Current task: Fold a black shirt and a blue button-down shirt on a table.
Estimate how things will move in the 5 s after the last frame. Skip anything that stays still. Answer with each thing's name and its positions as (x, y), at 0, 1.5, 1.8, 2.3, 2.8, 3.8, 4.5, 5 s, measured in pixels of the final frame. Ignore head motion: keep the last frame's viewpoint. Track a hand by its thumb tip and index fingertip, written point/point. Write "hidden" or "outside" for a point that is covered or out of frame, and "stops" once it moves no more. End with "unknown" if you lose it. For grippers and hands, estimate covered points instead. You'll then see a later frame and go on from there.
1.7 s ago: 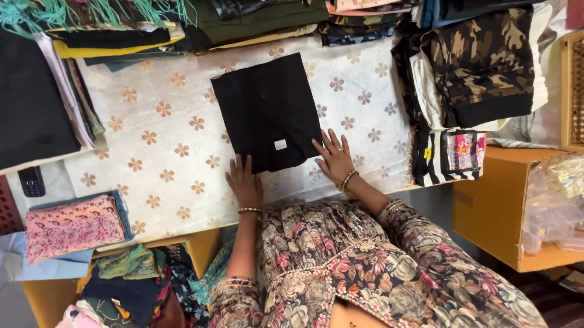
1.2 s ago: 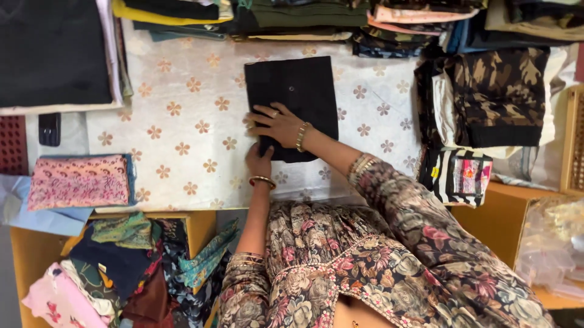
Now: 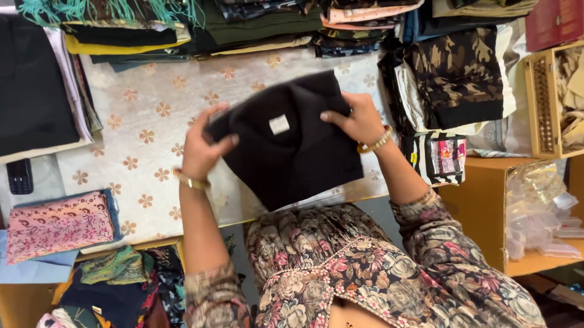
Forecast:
black collared shirt: (290, 146) (282, 130) stops
left hand: (237, 140)/(225, 105) (239, 110)/(233, 99) (241, 107)/(238, 105) (272, 121)/(265, 102) (279, 122)/(265, 101) (327, 180)/(325, 163) (272, 130)/(266, 115) (267, 112)/(257, 90)
right hand: (323, 119)/(324, 100) (310, 96)/(315, 84) (313, 95)/(317, 90) (285, 124)/(286, 98) (289, 117)/(293, 88) (301, 89)/(303, 69) (292, 110)/(294, 87) (292, 105)/(299, 81)

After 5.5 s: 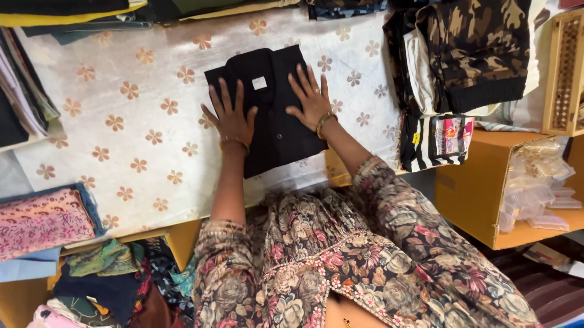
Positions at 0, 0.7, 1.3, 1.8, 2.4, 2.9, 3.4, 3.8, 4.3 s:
black collared shirt: (268, 111) (261, 124) (264, 127) (260, 166) outside outside outside outside outside
left hand: (256, 108)/(241, 84) (235, 142)/(219, 136) (237, 133)/(233, 125) (226, 164)/(227, 152) outside outside outside outside outside
right hand: (284, 107)/(292, 72) (301, 136)/(308, 110) (295, 123)/(295, 108) (291, 148)/(283, 135) (87, 158)/(34, 99) (24, 91)/(17, 50) (5, 119)/(5, 62) (223, 116)/(225, 117) (262, 131)/(258, 114)

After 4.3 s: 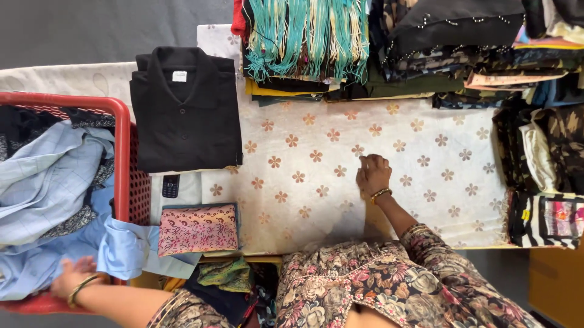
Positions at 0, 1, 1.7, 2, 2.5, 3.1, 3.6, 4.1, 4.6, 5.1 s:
light blue button-down shirt: (73, 251) (67, 253) (374, 198) (409, 160) (413, 150) (413, 157) (339, 57) (323, 134) (295, 141) (294, 151)
left hand: (63, 254)/(76, 257) (36, 255)/(26, 246) (471, 270)/(512, 257) (387, 170)/(384, 151) (356, 124)/(356, 129) (391, 132)/(395, 98) outside (199, 166)/(197, 156) (318, 210)/(315, 174) (250, 197)/(234, 183)
right hand: (361, 171)/(361, 157) (369, 187)/(365, 171) (362, 196)/(364, 171) (382, 193)/(388, 171) (430, 214)/(442, 196) (447, 133)/(460, 121) outside (482, 170)/(486, 168) (351, 149)/(344, 139) (365, 178)/(360, 174)

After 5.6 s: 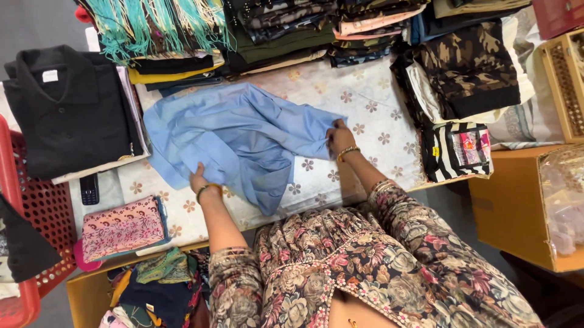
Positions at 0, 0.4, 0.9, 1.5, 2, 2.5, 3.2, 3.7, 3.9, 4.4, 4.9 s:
light blue button-down shirt: (239, 138) (237, 109) (261, 105) (275, 103) (270, 97) (272, 126) (284, 78) (276, 106) (253, 66) (251, 90) (253, 74)
left hand: (198, 161)/(195, 163) (34, 82)/(20, 67) (242, 156)/(222, 140) (164, 88)/(174, 71) (170, 137)/(163, 135) (215, 174)/(204, 165) (170, 127)/(151, 113) (189, 135)/(183, 140) (116, 71)/(85, 55) (108, 92)/(114, 93) (125, 70)/(119, 60)
right hand: (332, 141)/(329, 137) (394, 46)/(394, 44) (349, 128)/(356, 124) (389, 107)/(393, 107) (394, 92)/(403, 86) (370, 149)/(370, 144) (403, 79)/(409, 78) (381, 123)/(382, 114) (405, 61)/(412, 62) (414, 60)/(420, 62) (399, 43)/(403, 43)

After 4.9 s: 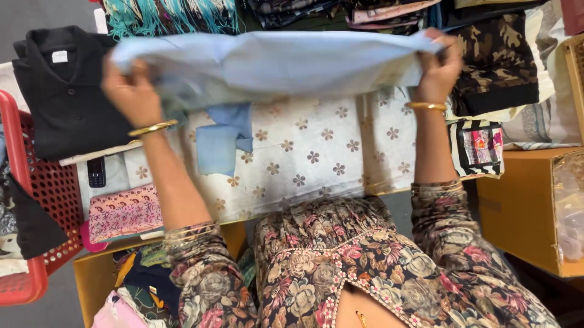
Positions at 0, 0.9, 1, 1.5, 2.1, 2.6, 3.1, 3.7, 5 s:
light blue button-down shirt: (269, 68) (285, 122) (286, 123) (283, 109) (283, 96) (279, 114) (281, 117) (277, 119) (266, 112)
left hand: (139, 58)/(133, 48) (211, 183)/(208, 183) (211, 178)/(201, 178) (210, 119)/(202, 120) (176, 144)/(166, 142) (197, 191)/(199, 182) (216, 136)/(198, 128) (218, 170)/(218, 165) (150, 120)/(138, 123)
right hand: (425, 41)/(430, 41) (380, 153)/(383, 146) (379, 152)/(383, 145) (369, 131)/(373, 123) (406, 112)/(406, 109) (389, 149)/(386, 147) (361, 148)/(355, 145) (363, 132)/(359, 126) (388, 64)/(390, 68)

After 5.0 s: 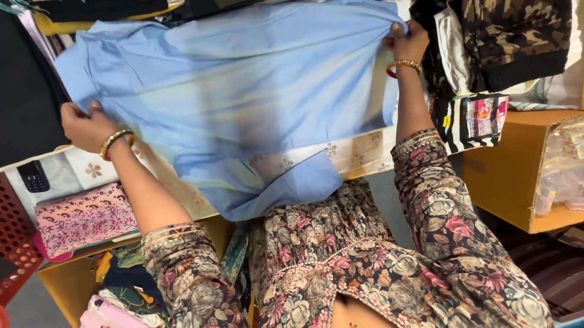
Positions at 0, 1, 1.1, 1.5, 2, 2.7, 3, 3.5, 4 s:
light blue button-down shirt: (246, 91) (265, 95) (265, 95) (265, 95) (265, 95) (263, 102) (263, 102) stops
left hand: (101, 108)/(86, 114) (261, 133)/(249, 112) (272, 122)/(262, 98) (192, 171)/(167, 169) (201, 193)/(190, 189) (216, 202)/(206, 191) (203, 179)/(195, 170) (209, 147)/(186, 129) (255, 130)/(246, 107)
right hand: (393, 23)/(395, 28) (299, 118)/(301, 92) (282, 132)/(277, 107) (381, 94)/(400, 69) (370, 108)/(390, 85) (375, 134)/(372, 131) (364, 123)/(361, 111) (360, 94)/(372, 68) (303, 118)/(301, 87)

